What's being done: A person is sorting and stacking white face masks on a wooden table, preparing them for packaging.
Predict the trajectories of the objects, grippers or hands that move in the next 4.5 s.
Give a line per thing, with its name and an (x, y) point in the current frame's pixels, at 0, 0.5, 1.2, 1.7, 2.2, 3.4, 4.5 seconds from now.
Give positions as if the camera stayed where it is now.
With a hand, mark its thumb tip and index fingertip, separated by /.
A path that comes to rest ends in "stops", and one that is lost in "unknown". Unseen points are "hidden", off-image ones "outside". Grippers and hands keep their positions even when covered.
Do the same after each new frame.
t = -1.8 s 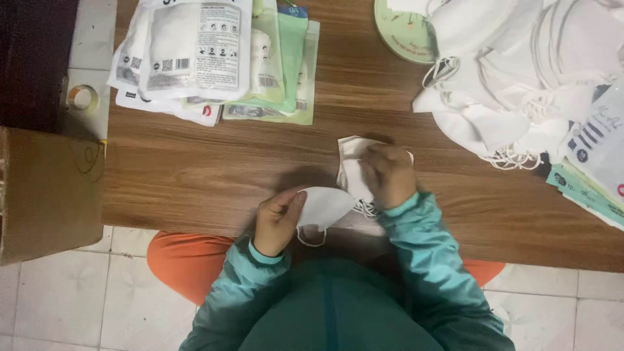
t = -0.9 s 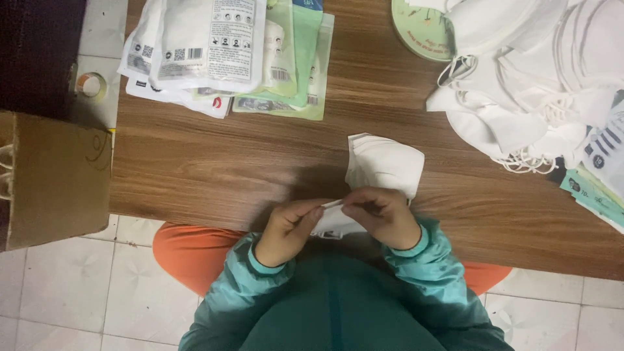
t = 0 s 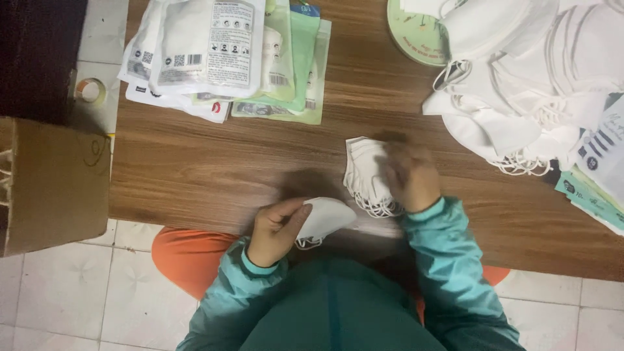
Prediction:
white face mask: (372, 171) (373, 168) (326, 226) hidden hidden hidden hidden
white face mask: hidden hidden (381, 167) (381, 167) (368, 167) (329, 228) hidden
left hand: (311, 208)/(316, 204) (308, 204)/(312, 201) (310, 200)/(319, 198) (320, 210)/(323, 199) (305, 202)/(309, 193) (310, 204)/(319, 195) (301, 199)/(302, 188)
right hand: (380, 162)/(382, 152) (379, 164)/(386, 157) (337, 206)/(338, 201) (331, 203)/(336, 201) (369, 155)/(373, 145) (328, 204)/(333, 196) (381, 159)/(382, 156)

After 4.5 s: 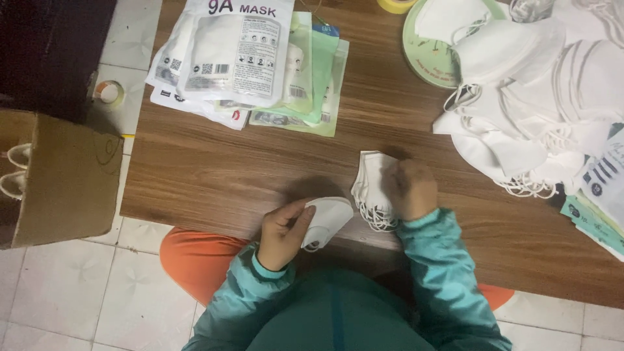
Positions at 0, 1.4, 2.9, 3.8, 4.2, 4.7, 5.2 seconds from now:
white face mask: (377, 181) (329, 232) hidden hidden hidden hidden hidden
white face mask: hidden (385, 180) (382, 185) (331, 228) hidden hidden hidden
white face mask: hidden hidden hidden (372, 180) (372, 180) (367, 179) (352, 236)
right hand: (390, 174)/(391, 171) (334, 215)/(337, 207) (395, 171)/(400, 164) (334, 208)/(337, 202) (373, 170)/(384, 163) (380, 170)/(395, 167) (364, 213)/(366, 203)

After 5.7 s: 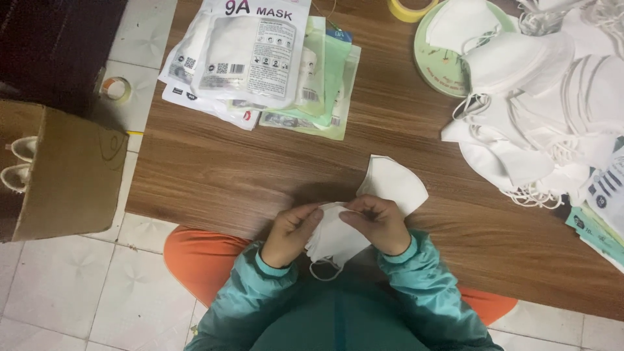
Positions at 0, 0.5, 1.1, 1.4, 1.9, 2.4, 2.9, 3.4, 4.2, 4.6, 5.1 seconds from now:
stack of folded white masks: (336, 233) (340, 228) (337, 225) (335, 222) (335, 235) (337, 230) (336, 227) (333, 225) (333, 234) (338, 231) (332, 220)
white face mask: (394, 183) (394, 183) (381, 190) (392, 233) (327, 239) hidden hidden hidden hidden hidden hidden
white face mask: hidden hidden hidden (380, 185) (380, 185) (380, 185) (380, 185) (383, 197) (326, 239) hidden hidden
white face mask: hidden hidden hidden hidden hidden hidden hidden hidden (387, 185) (387, 185) (376, 177)
left hand: (321, 211)/(330, 206) (325, 215)/(327, 202) (322, 212)/(325, 201) (322, 209)/(325, 198) (320, 213)/(327, 203) (323, 213)/(325, 200) (320, 212)/(320, 201) (317, 209)/(320, 199) (317, 211)/(327, 205) (318, 211)/(322, 199) (309, 201)/(315, 191)
right hand: (342, 213)/(346, 207) (380, 176)/(391, 164) (394, 177)/(402, 172) (410, 206)/(410, 198) (344, 215)/(345, 209) (347, 203)/(357, 205) (383, 182)/(400, 174) (402, 186)/(408, 178) (339, 209)/(340, 210) (350, 196)/(354, 196) (383, 171)/(393, 161)

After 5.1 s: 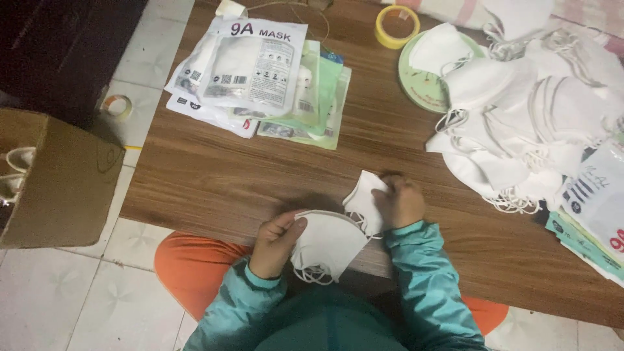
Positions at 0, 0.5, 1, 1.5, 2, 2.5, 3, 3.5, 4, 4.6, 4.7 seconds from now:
stack of folded white masks: (328, 241) (359, 214) (417, 207) (424, 205) (424, 203) (410, 169) (409, 173) (407, 180) (416, 190) stops
white face mask: (369, 198) (426, 176) (433, 207) (435, 203) hidden hidden hidden hidden hidden hidden hidden
white face mask: hidden (399, 168) (399, 168) (399, 168) (399, 168) (399, 168) (478, 188) (443, 209) (414, 191) hidden hidden
left hand: (304, 221)/(311, 211) (344, 194)/(344, 185) (408, 184)/(407, 173) (411, 181)/(417, 170) (412, 192)/(413, 173) (389, 134)/(378, 105) (395, 160)/(400, 152) (396, 157)/(408, 161) (404, 167)/(403, 171) stops
right hand: (375, 192)/(384, 182) (442, 171)/(446, 162) (439, 195)/(440, 190) (438, 191)/(438, 188) (437, 191)/(437, 186) (416, 188)/(428, 173) (490, 186)/(494, 187) (446, 180)/(443, 174) (439, 167)/(439, 160) (490, 78)/(557, 53) (500, 72)/(577, 53)

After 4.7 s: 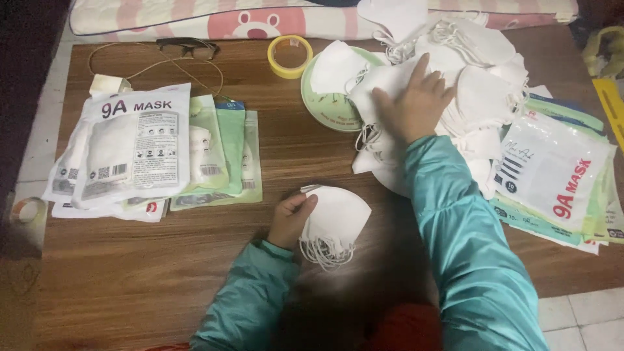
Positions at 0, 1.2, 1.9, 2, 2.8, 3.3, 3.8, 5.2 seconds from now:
stack of folded white masks: (334, 216) (303, 221) (303, 214) (304, 214) (302, 214) (307, 220) (306, 223) (319, 230)
small bundle of white masks: (378, 90) (378, 200) (359, 206) (357, 209) (316, 205) stops
white face mask: hidden hidden hidden hidden (386, 187) (379, 191) (373, 190) (328, 231)
left hand: (316, 199)/(321, 197) (287, 199)/(289, 200) (286, 194)/(287, 198) (286, 195)/(287, 200) (280, 193)/(282, 197) (293, 200)/(294, 201) (293, 201)/(296, 206) (303, 208)/(310, 206)
right hand: (372, 87)/(428, 55) (398, 187)/(396, 167) (364, 208)/(368, 152) (362, 209)/(364, 167) (396, 179)/(396, 165) (387, 178)/(391, 170) (380, 187)/(383, 163) (323, 211)/(323, 212)

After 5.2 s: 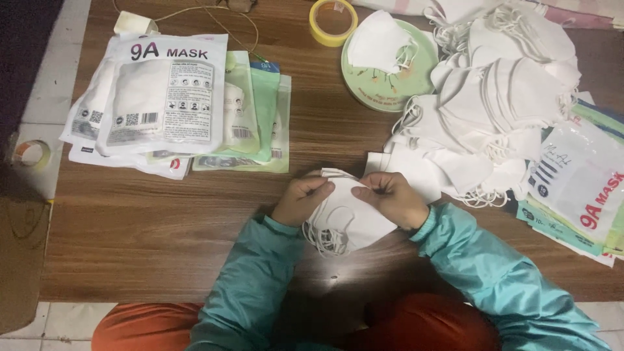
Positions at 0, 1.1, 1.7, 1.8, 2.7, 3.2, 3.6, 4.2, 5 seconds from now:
stack of folded white masks: (346, 210) (338, 201) (347, 211) (348, 211) (340, 202) (338, 202) (342, 202) (347, 213) (323, 195)
white face mask: (413, 170) (427, 157) (355, 212) (355, 212) hidden hidden hidden hidden hidden
white face mask: hidden hidden hidden hidden (400, 187) (397, 188) (421, 222) (354, 215) hidden
left hand: (332, 186)/(339, 184) (320, 177)/(324, 177) (328, 184)/(334, 184) (331, 188)/(336, 186) (325, 183)/(327, 181) (322, 181)/(324, 181) (327, 182)/(334, 181) (334, 189)/(340, 189) (294, 166)/(300, 157)
right hand: (353, 192)/(352, 193) (435, 144)/(437, 135) (354, 194)/(356, 192) (350, 194)/(351, 193) (409, 166)/(415, 152) (399, 179)/(406, 166) (421, 208)/(414, 199) (349, 201)/(351, 195) (386, 180)/(393, 160)

